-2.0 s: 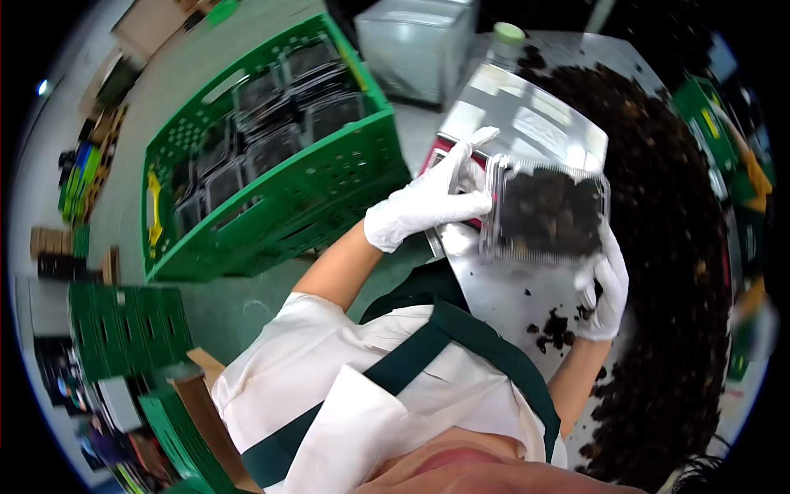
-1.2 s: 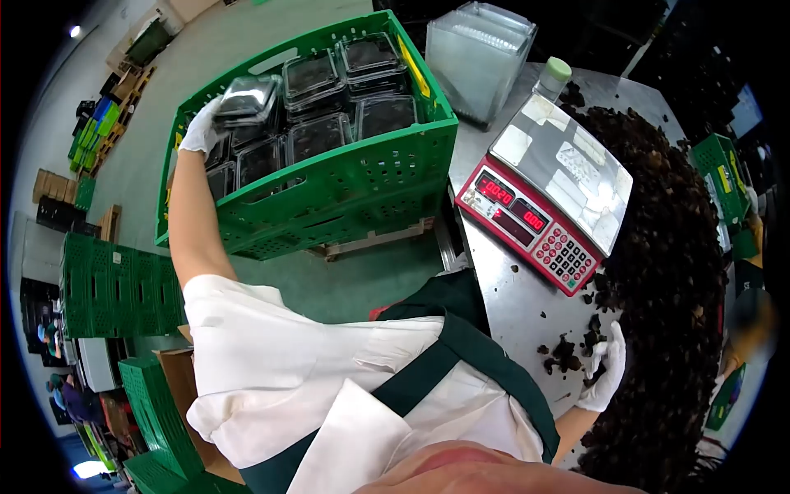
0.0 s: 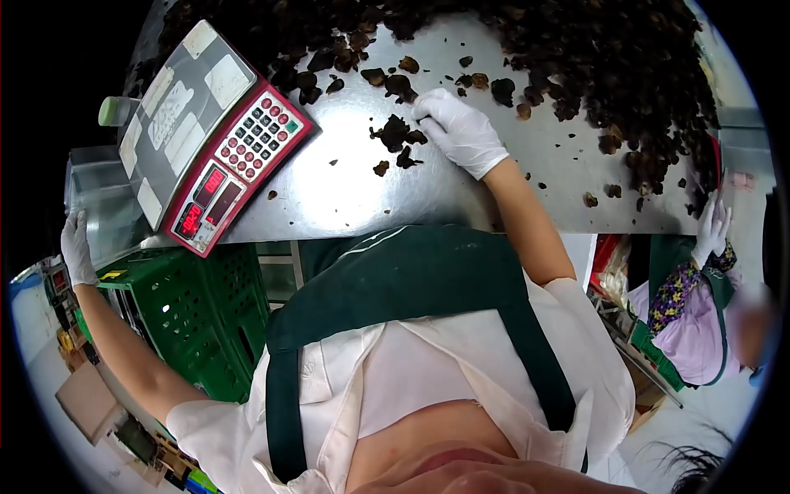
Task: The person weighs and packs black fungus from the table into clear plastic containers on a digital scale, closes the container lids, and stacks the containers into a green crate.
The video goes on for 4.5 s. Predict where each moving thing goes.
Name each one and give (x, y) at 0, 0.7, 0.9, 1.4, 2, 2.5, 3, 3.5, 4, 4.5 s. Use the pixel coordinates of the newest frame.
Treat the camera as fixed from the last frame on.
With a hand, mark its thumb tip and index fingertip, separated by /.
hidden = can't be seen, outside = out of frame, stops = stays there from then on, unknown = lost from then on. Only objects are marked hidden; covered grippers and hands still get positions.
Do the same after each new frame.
clear plastic clamshell container: (104, 198) (159, 117) (169, 115) stops
left hand: (80, 211)/(78, 206) (177, 164)/(170, 152) (236, 147)/(222, 120) (401, 125)/(405, 114) (465, 137)/(467, 125) (476, 122)/(473, 115) (500, 124)/(496, 99) (503, 126)/(498, 104) (487, 130)/(486, 103) (481, 131)/(476, 99)
right hand: (427, 121)/(415, 111) (438, 115)/(427, 107) (454, 121)/(447, 115) (476, 121)/(466, 112) (475, 139)/(469, 124) (488, 122)/(470, 117) (483, 115)/(479, 114) (491, 117)/(486, 116) (494, 118)/(489, 117) (489, 117)/(483, 113)

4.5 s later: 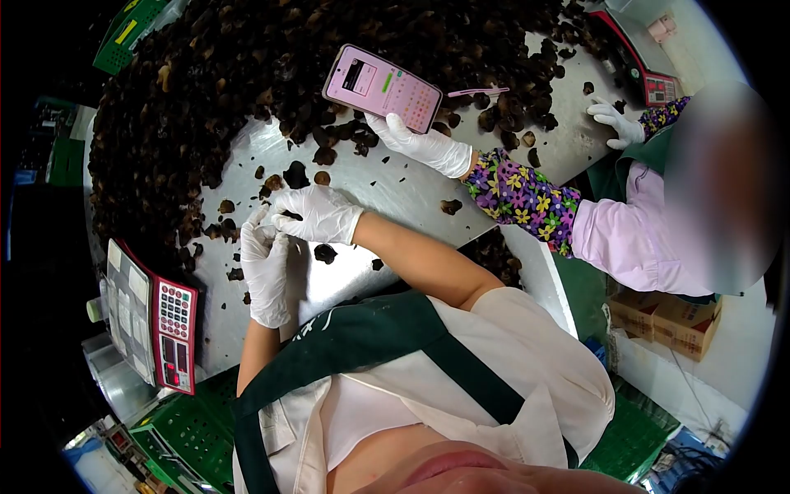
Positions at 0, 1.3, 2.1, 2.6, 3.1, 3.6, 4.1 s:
left hand: (283, 232)/(267, 208) (303, 253)/(303, 236) (306, 253)/(308, 238) (307, 255)/(310, 241) stops
right hand: (274, 221)/(279, 213) (286, 201)/(289, 195) (285, 201)/(288, 192) (289, 194)/(291, 189) (292, 189)/(293, 185) (294, 152)/(284, 182) (287, 106)/(299, 106)

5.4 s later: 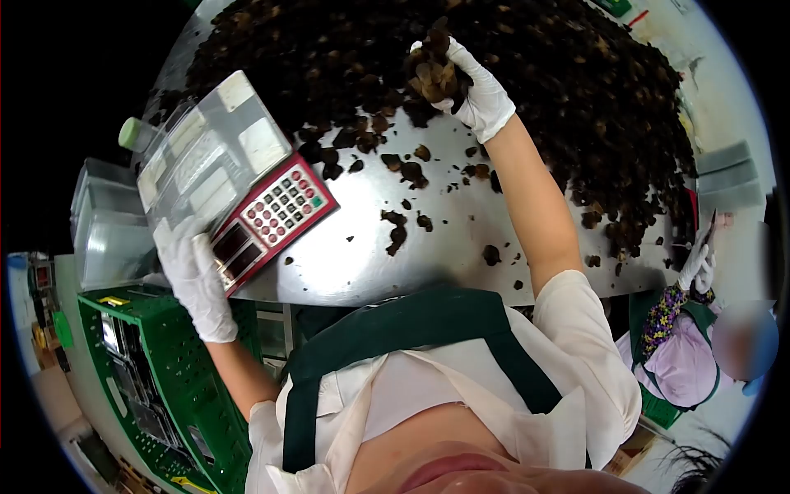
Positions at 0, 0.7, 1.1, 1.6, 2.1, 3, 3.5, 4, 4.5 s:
clear plastic clamshell container: (197, 167) (199, 159) (225, 147) stops
handful of black fungus: (434, 70) (203, 187) (238, 164) (238, 164) (238, 164) hidden hidden hidden hidden
handful of black fungus: hidden hidden hidden hidden (506, 91) (220, 179) (231, 171) (240, 154) (240, 154)
left hand: (198, 237)/(196, 222) (234, 216)/(219, 226) (226, 220)/(208, 210) (286, 211)/(284, 194) (255, 224)/(250, 207) (227, 195)/(173, 170) (209, 201)/(166, 174) (134, 225)/(104, 215) (240, 160)/(216, 112)
right hand: (450, 43)/(423, 34) (197, 214)/(206, 171) (436, 119)/(454, 78) (513, 108)/(528, 79) (520, 72)/(519, 69) (209, 172)/(201, 155) (222, 146)/(212, 148) (448, 135)/(444, 120) (492, 189)/(500, 166)

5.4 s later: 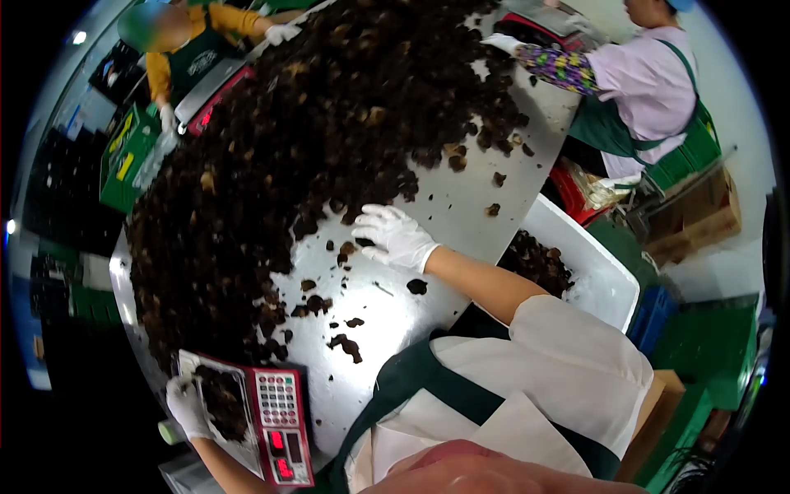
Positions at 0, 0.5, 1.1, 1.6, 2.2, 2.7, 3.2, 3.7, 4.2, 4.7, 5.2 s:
clear plastic clamshell container: (216, 398) (216, 398) (216, 398) (207, 417) (219, 412) (244, 454) outside outside hidden hidden hidden
clear plastic clamshell container: hidden hidden hidden hidden hidden hidden hidden hidden hidden (200, 487) (216, 393)
handful of black fungus: (223, 400) (223, 400) (223, 400) (223, 400) (224, 402) (245, 432) outside outside hidden hidden hidden
left hand: (186, 384)/(187, 379) (198, 422)/(188, 416) (177, 409)/(172, 414) (184, 443)/(170, 431) (244, 450)/(215, 438) (281, 488)/(252, 480) outside outside outside outside (260, 419)/(236, 405)
right hand: (365, 253)/(356, 233) (343, 246)/(329, 230) (249, 371)/(229, 364) (216, 359)/(227, 352) (227, 376)/(224, 364) (244, 408)/(225, 394) (258, 489)/(244, 471) (308, 301)/(299, 292) (336, 290)/(327, 288) (383, 258)/(370, 243) (327, 215)/(309, 182)

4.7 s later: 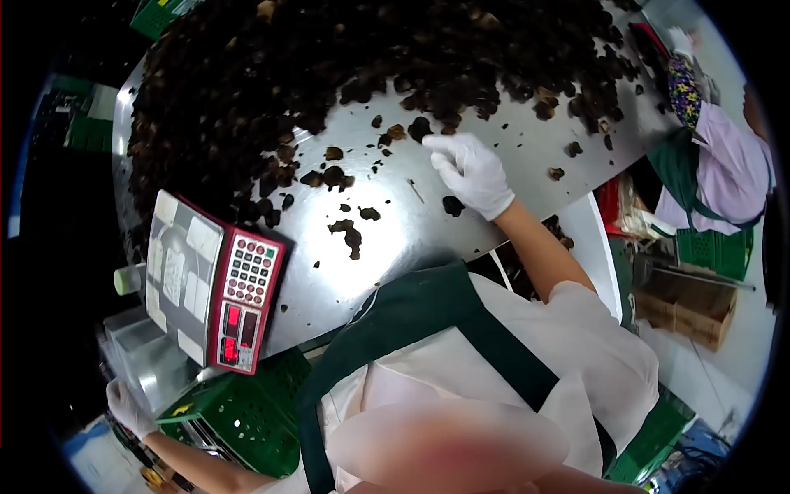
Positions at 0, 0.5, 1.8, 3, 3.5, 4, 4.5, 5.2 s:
clear plastic clamshell container: (138, 352) (184, 254) (187, 233) stops
handful of black fungus: hidden hidden (218, 182) (212, 195) (173, 232) (203, 235) stops
left hand: (122, 377)/(122, 379) (224, 292)/(203, 269) (218, 261)/(200, 262) (219, 244)/(213, 246) (179, 278)/(162, 282) (186, 279)/(167, 274) (207, 266)/(195, 257) (192, 259)/(173, 242)
right hand: (436, 160)/(429, 138) (390, 90)/(385, 49) (181, 166)/(176, 182) (175, 191)/(173, 197) (141, 252)/(148, 251) (148, 266)/(167, 243) (153, 249)/(164, 236) (208, 236)/(204, 214)

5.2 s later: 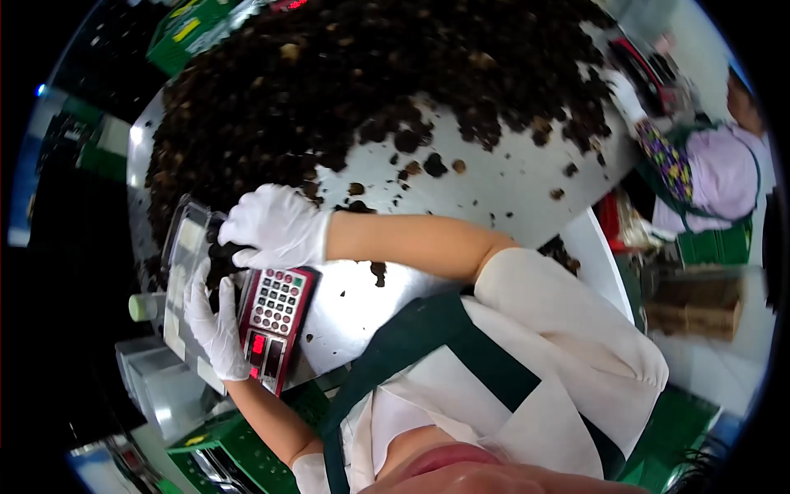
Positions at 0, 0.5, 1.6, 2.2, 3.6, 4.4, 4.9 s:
handful of black fungus: hidden hidden hidden (336, 113) (238, 255) stops
left hand: (222, 281)/(204, 263) (229, 278)/(213, 255) (231, 298)/(210, 279) (214, 313)/(199, 289) (238, 280)/(200, 250) (175, 364)/(153, 360) (184, 336)/(163, 326)
right hand: (244, 257)/(238, 237) (536, 164)/(532, 115) (344, 102)/(335, 79) (293, 95)/(278, 112) (296, 99)/(280, 69) (301, 86)/(318, 80) (196, 223)/(204, 222)

